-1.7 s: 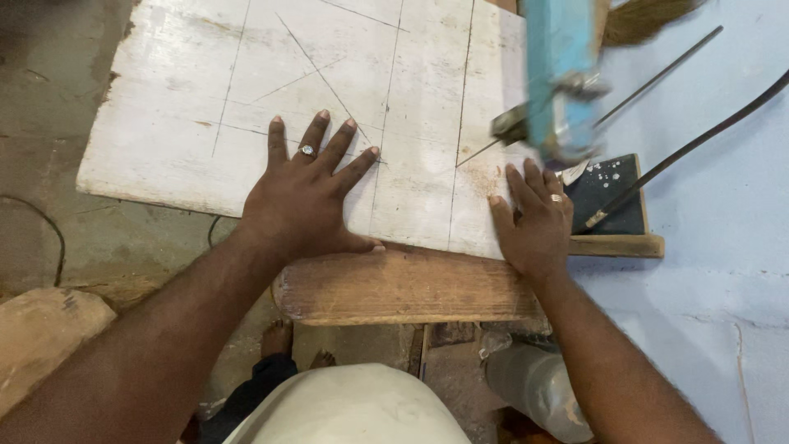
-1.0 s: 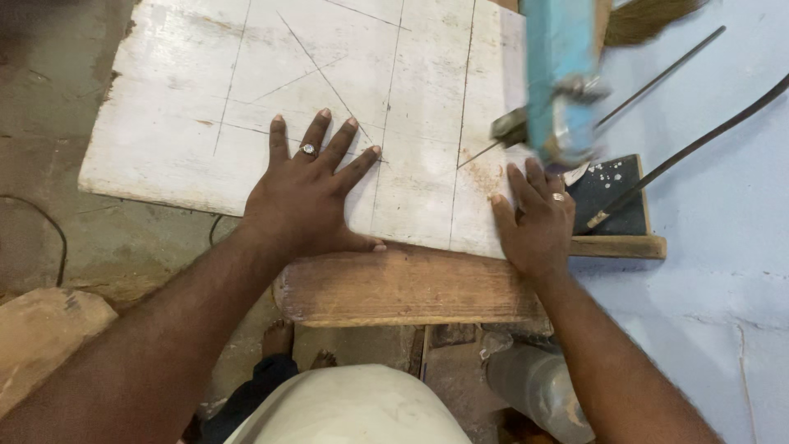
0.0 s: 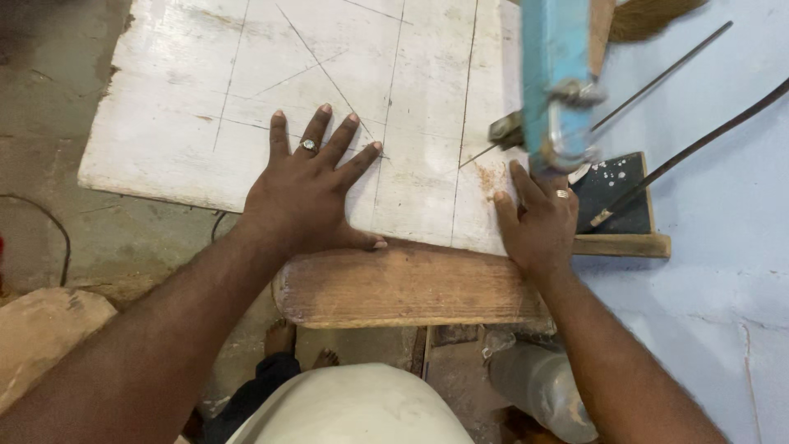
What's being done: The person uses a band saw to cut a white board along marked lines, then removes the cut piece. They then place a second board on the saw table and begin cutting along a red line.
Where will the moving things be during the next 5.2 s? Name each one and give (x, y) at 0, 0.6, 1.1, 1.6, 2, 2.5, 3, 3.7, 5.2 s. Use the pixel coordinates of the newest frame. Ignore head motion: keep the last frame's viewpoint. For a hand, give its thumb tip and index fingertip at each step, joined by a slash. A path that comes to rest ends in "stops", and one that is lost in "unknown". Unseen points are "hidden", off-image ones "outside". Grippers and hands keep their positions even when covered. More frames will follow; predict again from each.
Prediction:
large white board with pencil lines: (316, 101) (318, 103) (322, 101) (324, 102) (344, 104) (339, 102) (345, 99) (361, 96) (342, 102)
right hand: (500, 197)/(518, 164) (499, 195)/(517, 161) (498, 198)/(516, 163) (497, 194)/(515, 163) (492, 201)/(508, 176) (493, 196)/(512, 176) (492, 196)/(511, 162) (484, 195)/(500, 181) (499, 197)/(515, 189)

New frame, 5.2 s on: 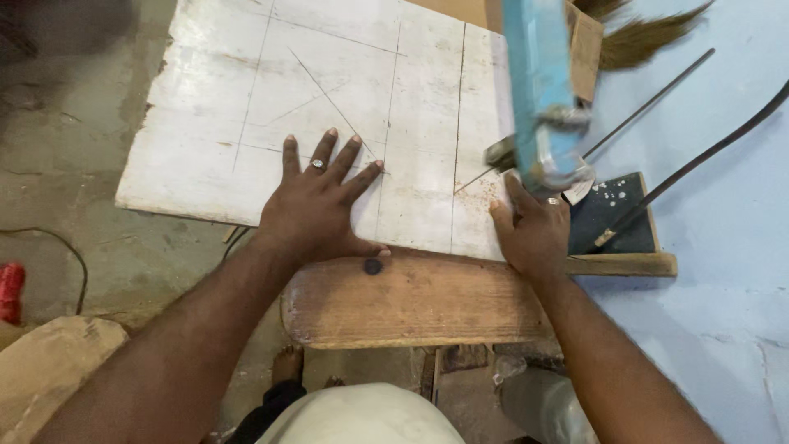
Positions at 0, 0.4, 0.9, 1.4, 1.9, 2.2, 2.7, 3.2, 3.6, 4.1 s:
large white board with pencil lines: (343, 123) (339, 128) (338, 130) (338, 134) (339, 136) (340, 136) (350, 128) (353, 129) (353, 122) (371, 126)
right hand: (493, 208)/(509, 200) (492, 208)/(507, 192) (496, 208)/(514, 201) (496, 210)/(512, 182) (498, 213)/(510, 192) (497, 213)/(511, 190) (497, 209)/(515, 206) (497, 213)/(510, 191) (490, 208)/(508, 215) (491, 207)/(506, 204)

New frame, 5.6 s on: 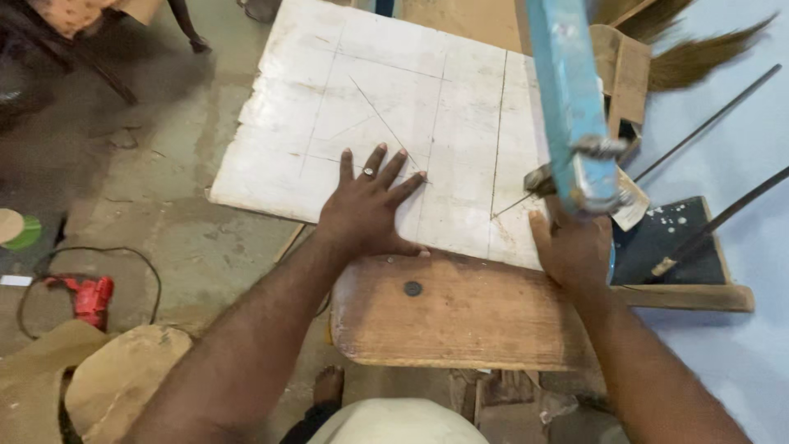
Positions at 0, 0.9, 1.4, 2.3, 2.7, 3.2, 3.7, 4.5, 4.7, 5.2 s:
large white board with pencil lines: (404, 133) (403, 138) (406, 138) (402, 139) (398, 141) (393, 143) (388, 141) (387, 140) (386, 141) (382, 146)
right hand: (533, 219)/(552, 204) (533, 216)/(552, 199) (531, 218)/(552, 202) (533, 217)/(553, 203) (536, 212)/(551, 206) (537, 209)/(566, 199) (539, 212)/(564, 209) (537, 210)/(558, 210) (540, 208)/(558, 200) (543, 212)/(570, 197)

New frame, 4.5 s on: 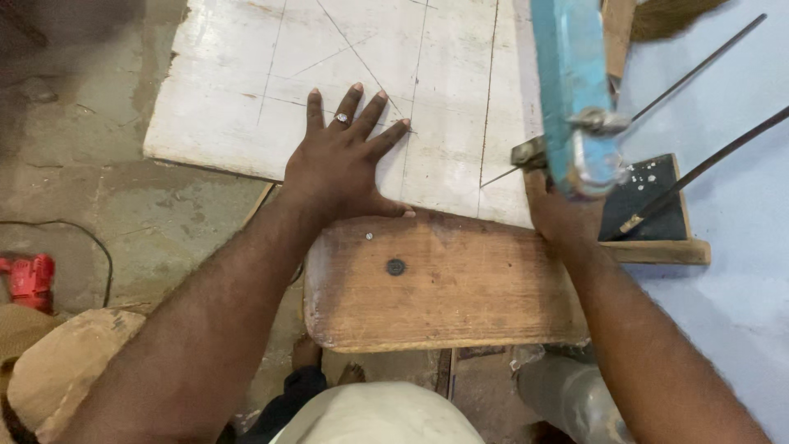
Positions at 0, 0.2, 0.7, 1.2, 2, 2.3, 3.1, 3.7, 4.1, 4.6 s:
large white board with pencil lines: (365, 91) (364, 92) (360, 98) (359, 97) (361, 100) (363, 101) (362, 103) (373, 102) (380, 96) (382, 95)
right hand: (527, 171)/(547, 170) (530, 169)/(548, 160) (532, 173)/(560, 157) (534, 175)/(556, 160) (534, 172)/(557, 158) (536, 177)/(554, 177) (536, 172)/(550, 158) (529, 173)/(549, 180) (526, 168)/(538, 153) (524, 171)/(537, 146)

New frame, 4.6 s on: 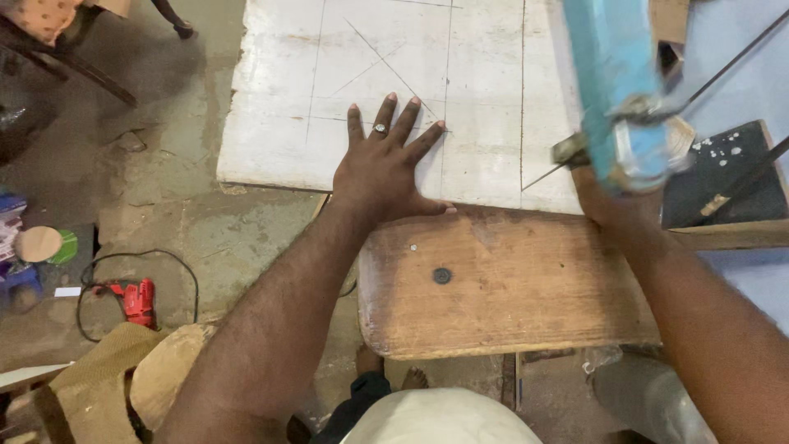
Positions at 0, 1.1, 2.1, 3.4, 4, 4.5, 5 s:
large white board with pencil lines: (419, 94) (418, 96) (417, 101) (416, 96) (423, 85) (427, 80) (427, 77)
right hand: (575, 151)/(588, 124) (576, 150)/(590, 125) (575, 152)/(589, 127) (569, 152)/(584, 125) (567, 150)/(582, 123) (564, 152)/(580, 125) (559, 152)/(576, 125)

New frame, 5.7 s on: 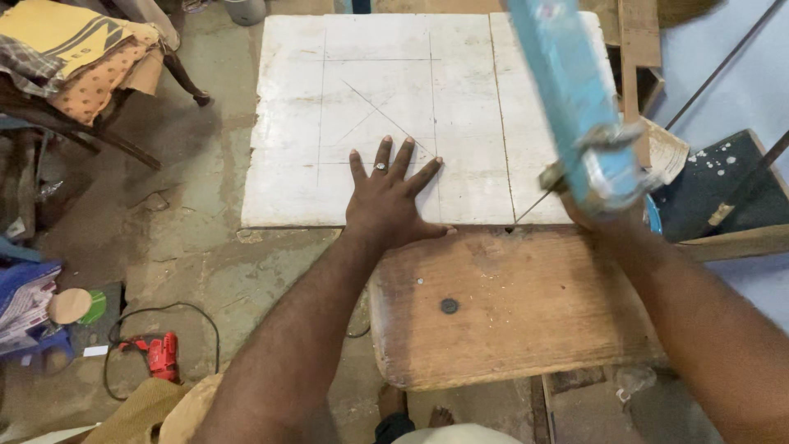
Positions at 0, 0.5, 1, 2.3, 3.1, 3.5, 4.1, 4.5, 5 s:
large white board with pencil lines: (427, 118) (425, 118) (370, 126) (347, 147) (403, 157) (395, 161) (387, 123) (364, 123) (337, 127)
narrow white board offcut: hidden hidden (554, 135) (585, 281) outside outside (512, 443) (422, 400) (331, 355)
left hand: (449, 239)/(437, 161) (449, 235)/(434, 157) (448, 234)/(432, 156) (431, 244)/(416, 170) (425, 235)/(411, 160) (413, 233)/(401, 161) (462, 221)/(442, 146) (455, 216)/(436, 144) (422, 204)/(415, 153)
right hand: (556, 170)/(568, 144) (554, 169)/(567, 144) (557, 203)/(568, 176) (664, 360)/(634, 346) outside outside (490, 355)/(498, 331) (392, 325)/(399, 307) (357, 315)/(364, 300)

